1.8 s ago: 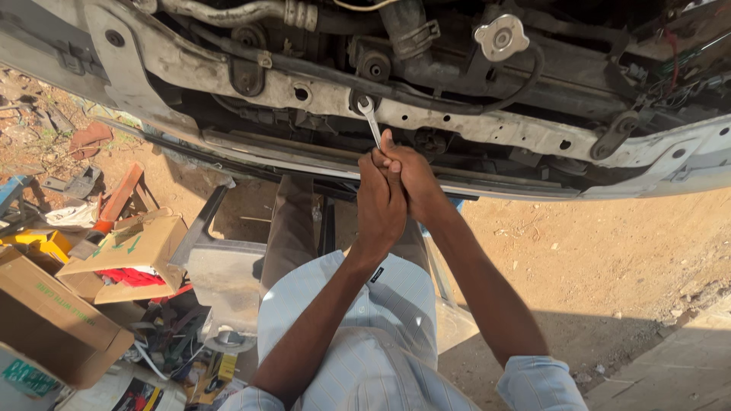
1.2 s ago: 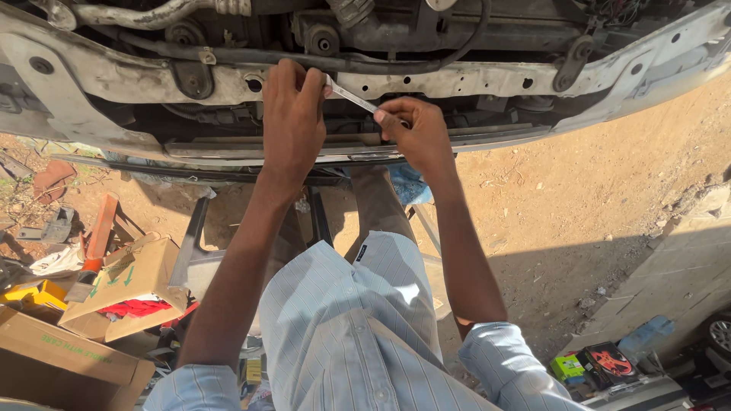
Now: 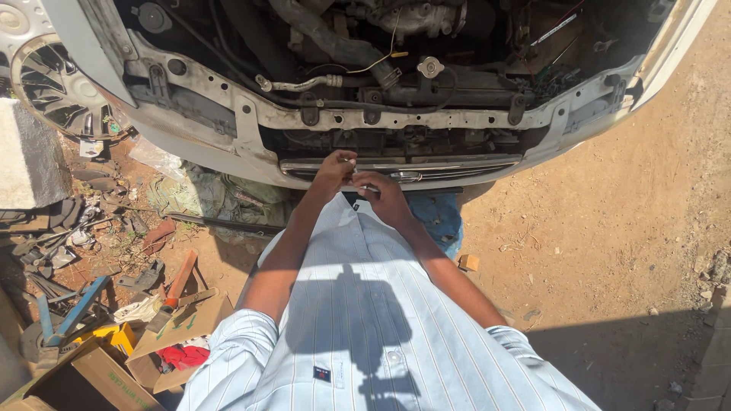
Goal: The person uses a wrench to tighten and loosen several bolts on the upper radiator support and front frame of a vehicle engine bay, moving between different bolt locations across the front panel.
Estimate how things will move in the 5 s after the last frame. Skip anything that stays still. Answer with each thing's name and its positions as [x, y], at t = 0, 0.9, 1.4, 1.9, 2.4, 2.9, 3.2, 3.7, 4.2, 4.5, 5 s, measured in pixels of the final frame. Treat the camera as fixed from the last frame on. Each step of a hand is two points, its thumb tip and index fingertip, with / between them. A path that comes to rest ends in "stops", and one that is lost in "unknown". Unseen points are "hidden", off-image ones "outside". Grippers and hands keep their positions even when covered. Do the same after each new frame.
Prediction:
silver open-ended wrench: [363, 183] [376, 142] [396, 122] [367, 99] [358, 122] [366, 132] [379, 134] [393, 128] [385, 95] [379, 111] [371, 138]
left hand: [353, 159]/[355, 153] [376, 134]/[371, 115] [374, 123]/[376, 110] [359, 128]/[347, 108] [316, 114]/[316, 115] [364, 141]/[356, 146] [383, 132]/[377, 135] [401, 123]/[400, 132] [348, 127]/[346, 125] [328, 121]/[327, 116] [367, 139]/[362, 139]
right hand: [361, 193]/[357, 185] [379, 158]/[378, 161] [408, 132]/[407, 132] [367, 78]/[354, 65] [322, 134]/[317, 116] [353, 178]/[357, 157] [386, 159]/[394, 151] [405, 146]/[407, 152] [399, 78]/[403, 76] [336, 84]/[330, 64] [366, 181]/[356, 168]

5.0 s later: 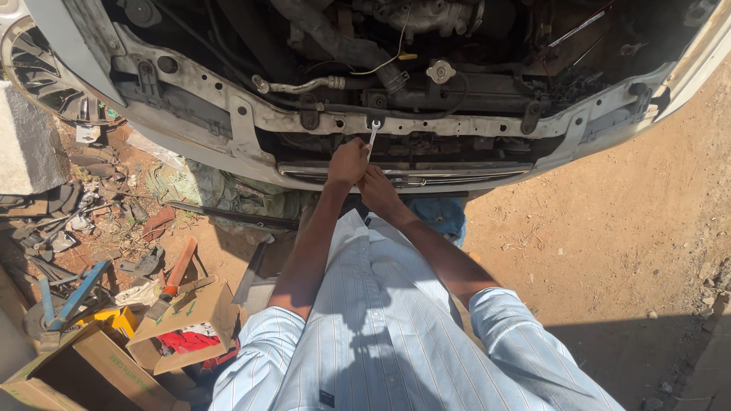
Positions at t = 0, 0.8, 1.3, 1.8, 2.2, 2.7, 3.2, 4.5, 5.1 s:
silver open-ended wrench: [371, 142] [405, 119] [394, 137] [384, 153] [386, 145] [384, 145] [379, 138] [361, 105] [353, 141]
left hand: [368, 143]/[362, 142] [406, 126]/[407, 141] [319, 144]/[329, 145] [371, 145]/[367, 129] [380, 140]/[373, 117] [376, 148]/[376, 115] [378, 144]/[376, 114] [363, 159]/[358, 123] [321, 134]/[319, 128]
right hand: [364, 187]/[354, 173] [431, 120]/[429, 122] [325, 81]/[320, 70] [398, 171]/[397, 166] [393, 166]/[394, 163] [386, 169]/[384, 169] [371, 159]/[362, 165] [357, 69]/[347, 60] [342, 181]/[332, 168]

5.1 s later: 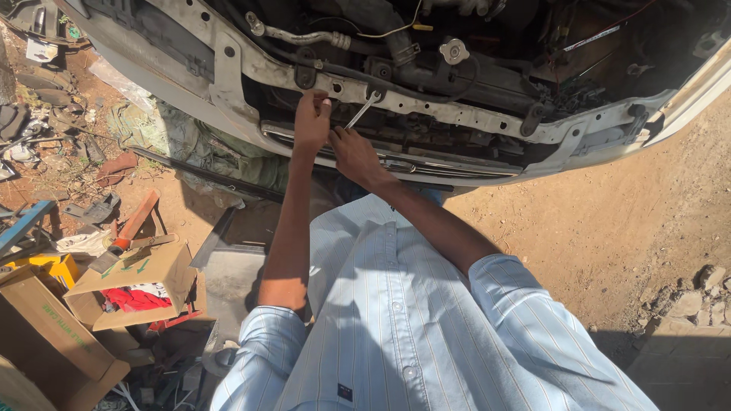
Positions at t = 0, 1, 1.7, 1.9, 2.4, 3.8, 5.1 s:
silver open-ended wrench: [360, 114] [394, 72] [367, 105] [367, 107] [400, 111] [500, 207] [500, 226]
left hand: [327, 100]/[325, 94] [376, 95]/[373, 85] [376, 101]/[372, 99] [376, 105]/[362, 96] [391, 110]/[391, 117] [374, 85]/[372, 82] [385, 91]/[381, 93]
right hand: [341, 154]/[333, 138] [396, 49]/[400, 51] [343, 134]/[318, 118] [345, 143]/[314, 123] [411, 158]/[387, 139] [493, 212]/[486, 212] [497, 224]/[489, 222]

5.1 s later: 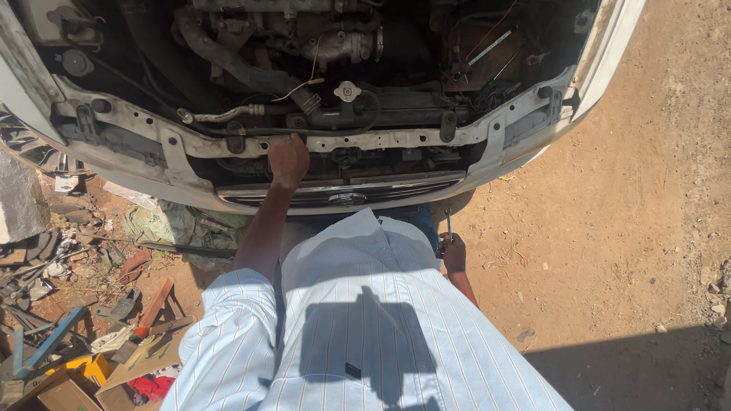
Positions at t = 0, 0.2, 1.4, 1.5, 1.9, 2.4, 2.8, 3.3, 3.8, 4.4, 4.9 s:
silver open-ended wrench: [449, 229] [454, 232] [439, 238] [453, 206] [440, 163] [439, 155] [430, 149] [426, 148] [422, 145] [416, 144] [436, 152]
small dark bracket bolt: [447, 135] [447, 135] [447, 135] [447, 135] [447, 135] [439, 137] [439, 137] [437, 143] [430, 138] stops
left hand: [296, 143]/[294, 146] [294, 148]/[294, 154] [297, 148]/[288, 144] [299, 147]/[291, 146] [293, 141]/[287, 151] [292, 147]/[284, 138] [294, 150]/[285, 146] [294, 151]/[285, 143] [417, 145]/[406, 153] [407, 147]/[400, 154] [444, 160]/[452, 166]
right hand: [445, 229]/[437, 229] [449, 233]/[442, 233] [430, 237]/[432, 230] [441, 211]/[447, 205] [444, 168]/[436, 171] [439, 157]/[432, 161] [425, 153]/[419, 156] [417, 149]/[414, 146] [414, 145]/[406, 148] [407, 148]/[403, 151] [440, 160]/[439, 164]

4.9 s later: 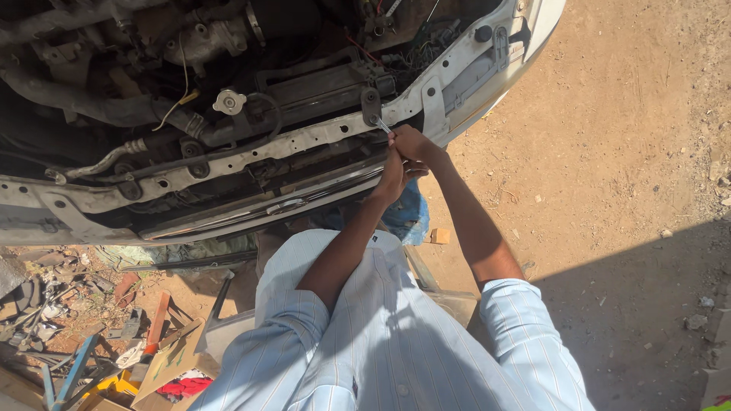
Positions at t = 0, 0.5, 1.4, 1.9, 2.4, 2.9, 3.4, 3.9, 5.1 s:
silver open-ended wrench: [387, 131] [381, 101] [384, 126] [416, 210] [417, 194] [409, 176] [411, 153] [412, 132] [421, 143]
left hand: [396, 142]/[410, 143] [322, 169]/[326, 172] [365, 133]/[359, 132] [373, 128]/[377, 118] [374, 122]/[366, 124] [367, 124]/[365, 126] [366, 120]/[357, 127] [285, 175]/[283, 177] [264, 186]/[264, 187]
right hand: [393, 140]/[394, 143] [373, 73]/[375, 66] [361, 163]/[355, 148] [419, 209]/[415, 203] [417, 190]/[416, 189] [409, 173]/[407, 171] [377, 128]/[389, 129] [376, 126]/[376, 113] [392, 117]/[393, 106]

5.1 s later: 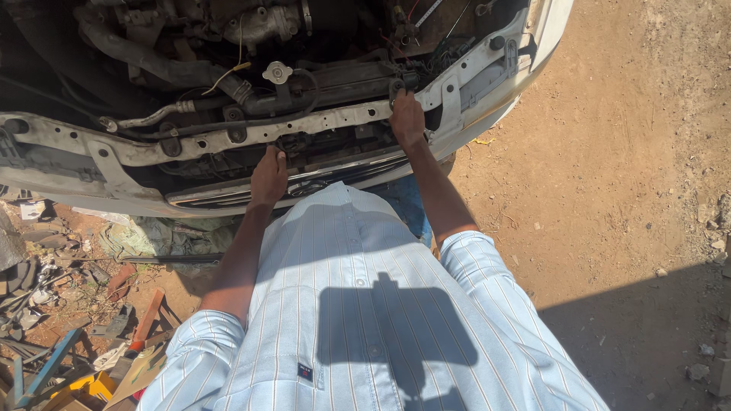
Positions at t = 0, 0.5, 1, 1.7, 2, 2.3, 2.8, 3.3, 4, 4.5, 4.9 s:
silver open-ended wrench: [425, 135] [428, 127] [431, 119] [433, 127] [430, 125] [437, 126] stops
left hand: [282, 152]/[281, 156] [280, 157]/[280, 160] [281, 160]/[279, 161] [280, 172]/[276, 163] stops
right hand: [400, 109]/[402, 99] [390, 108]/[399, 99] [400, 116]/[397, 95] [400, 103]/[408, 100] [396, 109]/[402, 93] [401, 99]/[408, 98] [401, 113]/[400, 92] [400, 98]/[409, 105] [397, 96]/[410, 97] [399, 103]/[409, 82] [400, 97]/[408, 98]

